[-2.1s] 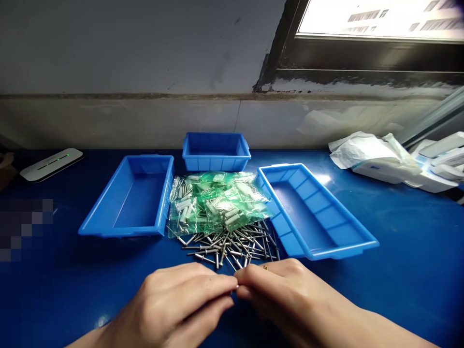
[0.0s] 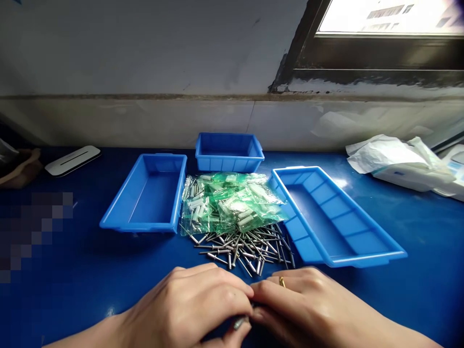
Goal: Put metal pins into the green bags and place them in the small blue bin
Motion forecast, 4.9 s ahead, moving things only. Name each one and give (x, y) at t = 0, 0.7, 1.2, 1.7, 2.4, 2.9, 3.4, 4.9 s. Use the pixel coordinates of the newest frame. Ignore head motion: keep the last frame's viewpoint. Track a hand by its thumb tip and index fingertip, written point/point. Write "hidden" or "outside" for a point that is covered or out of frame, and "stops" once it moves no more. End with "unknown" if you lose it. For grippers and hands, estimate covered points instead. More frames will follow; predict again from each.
silver metal rivet pin: (241, 320) (246, 300) (247, 293) (246, 332) (244, 296) (244, 296) (245, 294) (242, 284)
left hand: (245, 316)/(255, 328) (234, 293)/(231, 315) (234, 292)/(225, 318) (251, 311)/(267, 330) (243, 303)/(243, 312) (238, 297)/(224, 323) (234, 291)/(245, 305) (232, 286)/(235, 296)
right hand: (253, 305)/(268, 330) (266, 301)/(280, 334) (265, 302)/(276, 328) (252, 312)/(273, 347) (281, 291)/(284, 334) (255, 295)/(269, 314) (283, 296)/(267, 322) (268, 293)/(266, 315)

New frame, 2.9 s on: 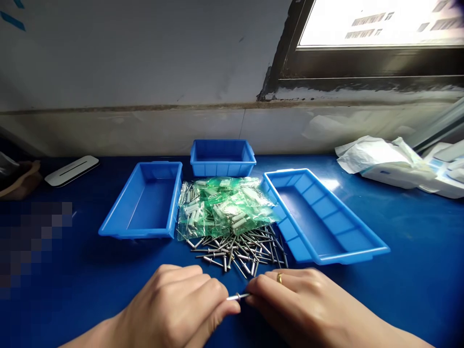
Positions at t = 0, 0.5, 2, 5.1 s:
silver metal rivet pin: (239, 297) (241, 294) (238, 283) hidden
left hand: (231, 297)/(219, 323) (227, 291)/(239, 304) (226, 287)/(230, 297) (242, 185)/(234, 195)
right hand: (249, 296)/(264, 314) (276, 296)/(261, 322) (264, 294)/(262, 316) (358, 229)/(334, 221)

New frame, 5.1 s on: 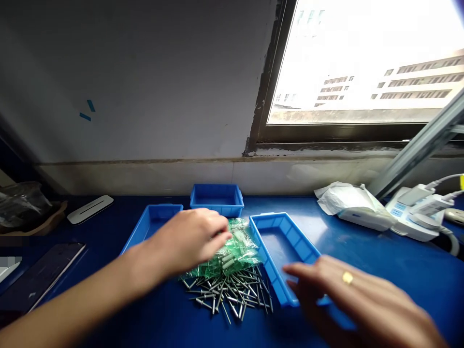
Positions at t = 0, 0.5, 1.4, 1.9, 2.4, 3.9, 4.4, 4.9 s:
left hand: (229, 230)/(224, 238) (278, 253)/(268, 253) unknown
right hand: (299, 271)/(285, 264) (284, 259)/(284, 266) unknown

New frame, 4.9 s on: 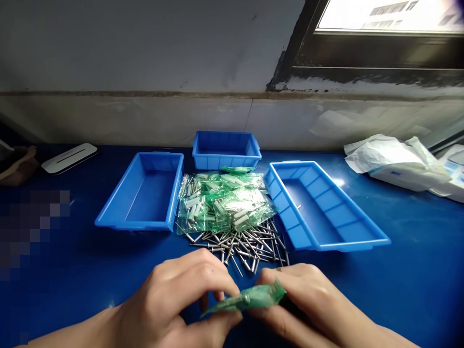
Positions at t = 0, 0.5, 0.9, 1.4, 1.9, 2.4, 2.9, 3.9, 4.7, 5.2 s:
small green plastic bag of screws and anchors: (246, 299) (239, 287) (241, 276) (269, 283) (244, 277) (242, 285) (244, 273) (255, 271) (251, 306) (256, 300)
left hand: (234, 303)/(239, 311) (217, 294)/(230, 315) (224, 288)/(223, 307) outside/(259, 316) (219, 286)/(228, 306) (248, 338)/(246, 327) (223, 274)/(222, 281) (223, 276)/(230, 262) (213, 283)/(248, 278) (230, 299)/(241, 309)
right hand: (255, 298)/(261, 329) (253, 298)/(257, 321) (256, 282)/(261, 298) (240, 329)/(235, 273) (248, 293)/(243, 278) (242, 331)/(241, 289) (249, 289)/(246, 268) (236, 304)/(232, 266) (267, 297)/(261, 298) outside/(238, 305)

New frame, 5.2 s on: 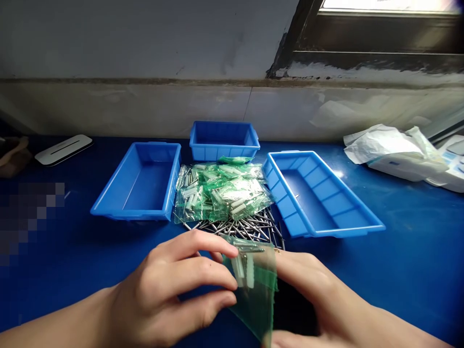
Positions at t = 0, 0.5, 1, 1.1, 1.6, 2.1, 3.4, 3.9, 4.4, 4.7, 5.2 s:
small green plastic bag of screws and anchors: (252, 283) (249, 266) (244, 261) (243, 260) (254, 275) (243, 282) (249, 271) (239, 263) (255, 272) (253, 272) (262, 260)
left hand: (226, 283)/(236, 292) (214, 260)/(219, 251) (213, 258)/(217, 279) (214, 261)/(218, 278) (217, 265)/(231, 265) (228, 286)/(243, 294) (213, 262)/(220, 273) (216, 271)/(221, 282) (216, 263)/(234, 276) (209, 265)/(233, 274) (221, 272)/(214, 293)
right hand: (240, 339)/(234, 289) (259, 275)/(238, 292) (257, 270)/(257, 284) (259, 268)/(255, 282) (266, 281)/(261, 284) (245, 331)/(234, 291) (243, 307)/(260, 318) (248, 264)/(256, 293) (249, 272)/(266, 289) (254, 270)/(281, 290) (258, 266)/(283, 289)

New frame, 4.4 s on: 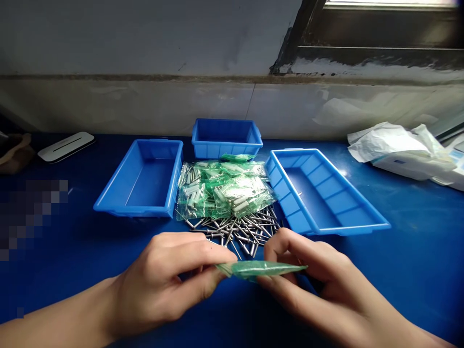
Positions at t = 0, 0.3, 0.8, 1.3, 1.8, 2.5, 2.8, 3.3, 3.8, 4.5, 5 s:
small green plastic bag of screws and anchors: (258, 269) (256, 269) (265, 257) (236, 275) (235, 258) (241, 252) (241, 255) (243, 273) (247, 262) (238, 258) (240, 264)
left hand: (219, 259)/(237, 272) (211, 261)/(236, 270) (223, 268)/(217, 288) (242, 325)/(257, 285) (209, 261)/(236, 270) (216, 264)/(237, 264) (214, 263)/(238, 265) (218, 265)/(231, 273) (224, 261)/(231, 267) (230, 272)/(229, 286) (228, 275)/(219, 291)
right hand: (252, 268)/(268, 285) (257, 266)/(285, 286) (261, 263)/(286, 286) (249, 300)/(225, 294) (266, 280)/(267, 267) (259, 262)/(266, 278) (259, 265)/(264, 278) (256, 274)/(256, 284) (258, 276)/(259, 290) (250, 282)/(238, 250) (248, 275)/(249, 288)

